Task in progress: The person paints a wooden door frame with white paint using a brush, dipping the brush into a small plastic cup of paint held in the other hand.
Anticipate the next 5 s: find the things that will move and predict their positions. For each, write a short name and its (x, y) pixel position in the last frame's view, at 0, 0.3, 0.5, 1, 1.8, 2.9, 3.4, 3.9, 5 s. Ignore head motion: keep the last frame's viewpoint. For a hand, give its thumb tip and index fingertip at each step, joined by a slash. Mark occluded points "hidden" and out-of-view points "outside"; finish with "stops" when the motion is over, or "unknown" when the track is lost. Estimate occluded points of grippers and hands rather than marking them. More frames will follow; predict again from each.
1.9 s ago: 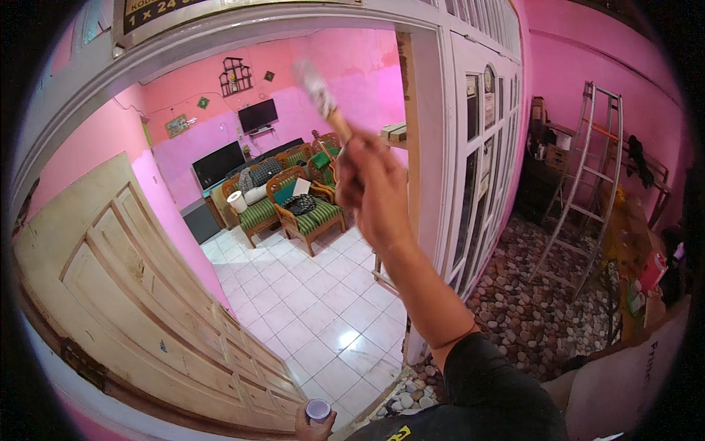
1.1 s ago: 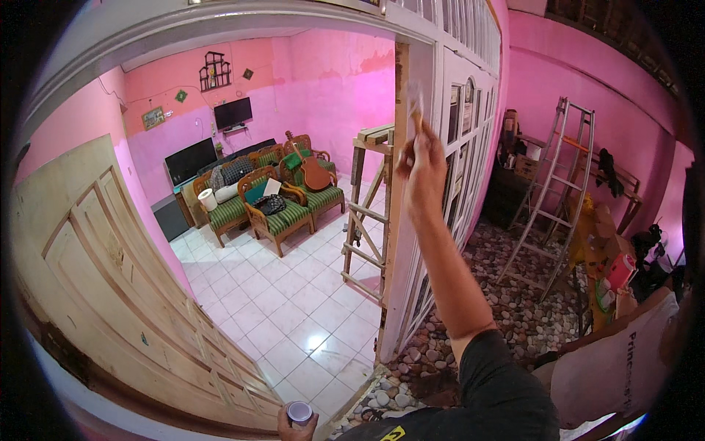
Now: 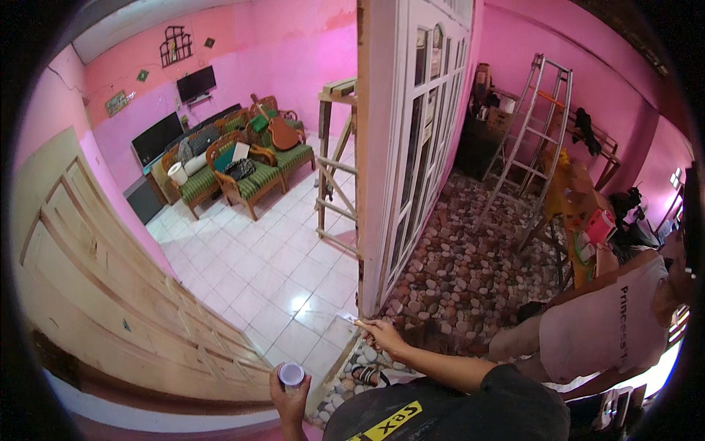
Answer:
wooden-handled paintbrush: (359, 324) (358, 344) (345, 347) (300, 362) outside hidden hidden hidden outside
small plastic paint cup: (291, 376) (289, 386) (290, 395) (303, 429) outside outside outside outside outside
left hand: (310, 379)/(286, 367) (307, 388)/(284, 378) (308, 397)/(284, 388) (319, 425)/(291, 423) outside outside outside outside outside
right hand: (363, 323)/(360, 325) (365, 350)/(360, 344) (354, 352)/(346, 345) (314, 356)/(305, 357) outside unknown

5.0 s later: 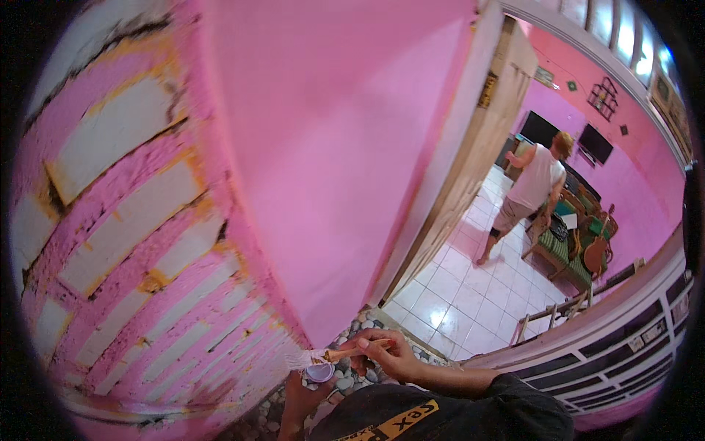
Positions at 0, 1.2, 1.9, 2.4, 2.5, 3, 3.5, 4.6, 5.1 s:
wooden-handled paintbrush: (335, 355) (496, 311) (474, 247) (466, 239) (467, 237) (475, 231) (482, 224) (468, 221) (455, 231)
small plastic paint cup: (318, 372) (436, 325) (430, 275) (423, 281) (426, 278) (445, 262) (440, 265) (438, 245) (432, 250)
left hand: (335, 380)/(316, 364) (447, 337)/(437, 314) (444, 283)/(429, 264) (435, 287)/(420, 268) (438, 283)/(422, 266) (455, 267)/(440, 251) (451, 271)/(433, 255) (449, 250)/(430, 231) (445, 255)/(426, 237)
right hand: (362, 340)/(345, 348) (516, 314)/(505, 313) (494, 247)/(481, 249) (483, 236)/(470, 241) (482, 234)/(470, 239) (488, 226)/(477, 232) (497, 219)/(488, 226) (475, 214)/(474, 215) (458, 225)/(458, 225)

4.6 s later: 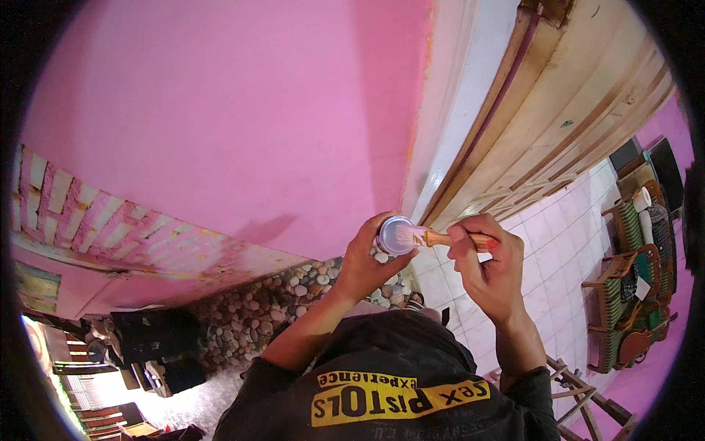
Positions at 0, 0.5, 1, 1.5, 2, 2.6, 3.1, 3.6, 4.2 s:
wooden-handled paintbrush: (433, 238) (405, 237) (421, 229) (440, 231) (518, 151) hidden hidden hidden hidden
small plastic paint cup: (397, 236) (386, 238) (386, 233) (392, 228) (386, 222) (365, 235) (358, 242) stops
left hand: (412, 253)/(395, 211) (403, 256)/(387, 215) (403, 251)/(385, 212) (409, 246)/(390, 207) (406, 239)/(385, 204) (387, 249)/(364, 218) (382, 256)/(357, 222) stops
right hand: (454, 233)/(456, 233) (415, 232)/(423, 230) (454, 212)/(447, 218) (470, 227)/(459, 228) (561, 171)/(537, 160) unknown

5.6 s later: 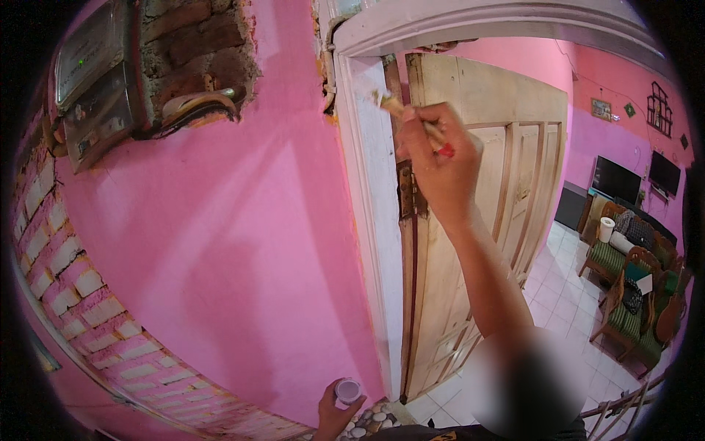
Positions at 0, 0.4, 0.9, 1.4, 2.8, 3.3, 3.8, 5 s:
wooden-handled paintbrush: (397, 108) (419, 182) (430, 217) (452, 204) (401, 360) (375, 366) (412, 354) (492, 104)
small plastic paint cup: (347, 391) (343, 395) (349, 396) (350, 397) (380, 369) (367, 374) (376, 365) (372, 369)
left hand: (366, 397)/(344, 380) (361, 400)/(339, 383) (366, 401)/(346, 385) (368, 402)/(347, 386) (393, 382)/(381, 356) (379, 387)/(368, 359) (392, 377)/(378, 349) (390, 378)/(372, 359)
right hand: (407, 117)/(414, 125) (432, 191)/(435, 197) (446, 223)/(447, 228) (468, 224)/(469, 215) (415, 356)/(416, 353) (380, 363)/(388, 359) (432, 338)/(429, 345) (520, 111)/(508, 108)

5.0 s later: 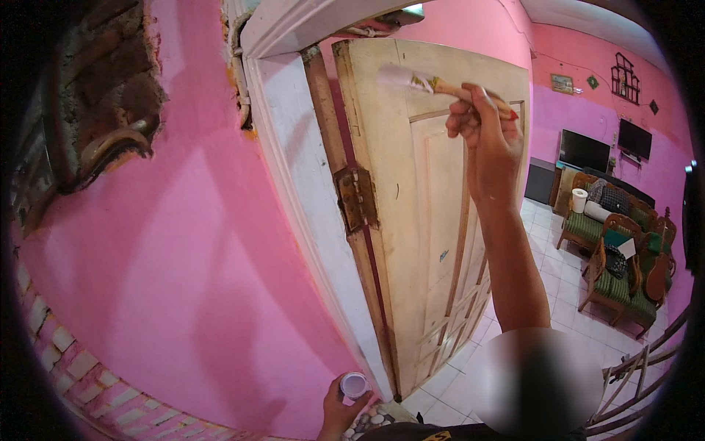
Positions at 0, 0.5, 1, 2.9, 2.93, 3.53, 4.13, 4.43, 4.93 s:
wooden-handled paintbrush: (443, 87) (417, 67) (413, 91) (420, 87) (415, 106) (404, 153) (394, 110) (412, 136) (397, 184)
right hand: (479, 92)/(463, 90) (439, 76)/(435, 69) (439, 113)/(435, 100) (445, 102)/(435, 94) (440, 116)/(431, 108) (425, 151)/(417, 151) (419, 129)/(412, 117) (430, 160)/(424, 145) (419, 200)/(415, 186)

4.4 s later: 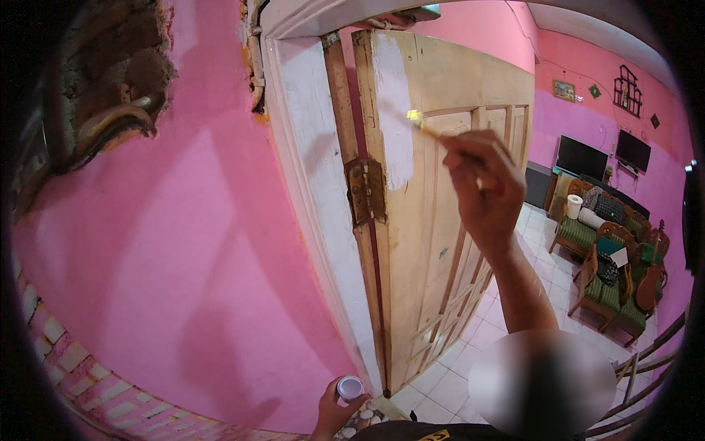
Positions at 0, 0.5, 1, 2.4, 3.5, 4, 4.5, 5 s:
wooden-handled paintbrush: (430, 130) (410, 177) (464, 169) (468, 66) (428, 62) (420, 75) (430, 72) (425, 51)
right hand: (446, 156)/(441, 140) (431, 194)/(429, 180) (481, 165)/(477, 165) (482, 82)/(477, 82) (450, 68)/(448, 67) (442, 76)/(441, 74) (449, 79)/(448, 80) (443, 69)/(445, 67)

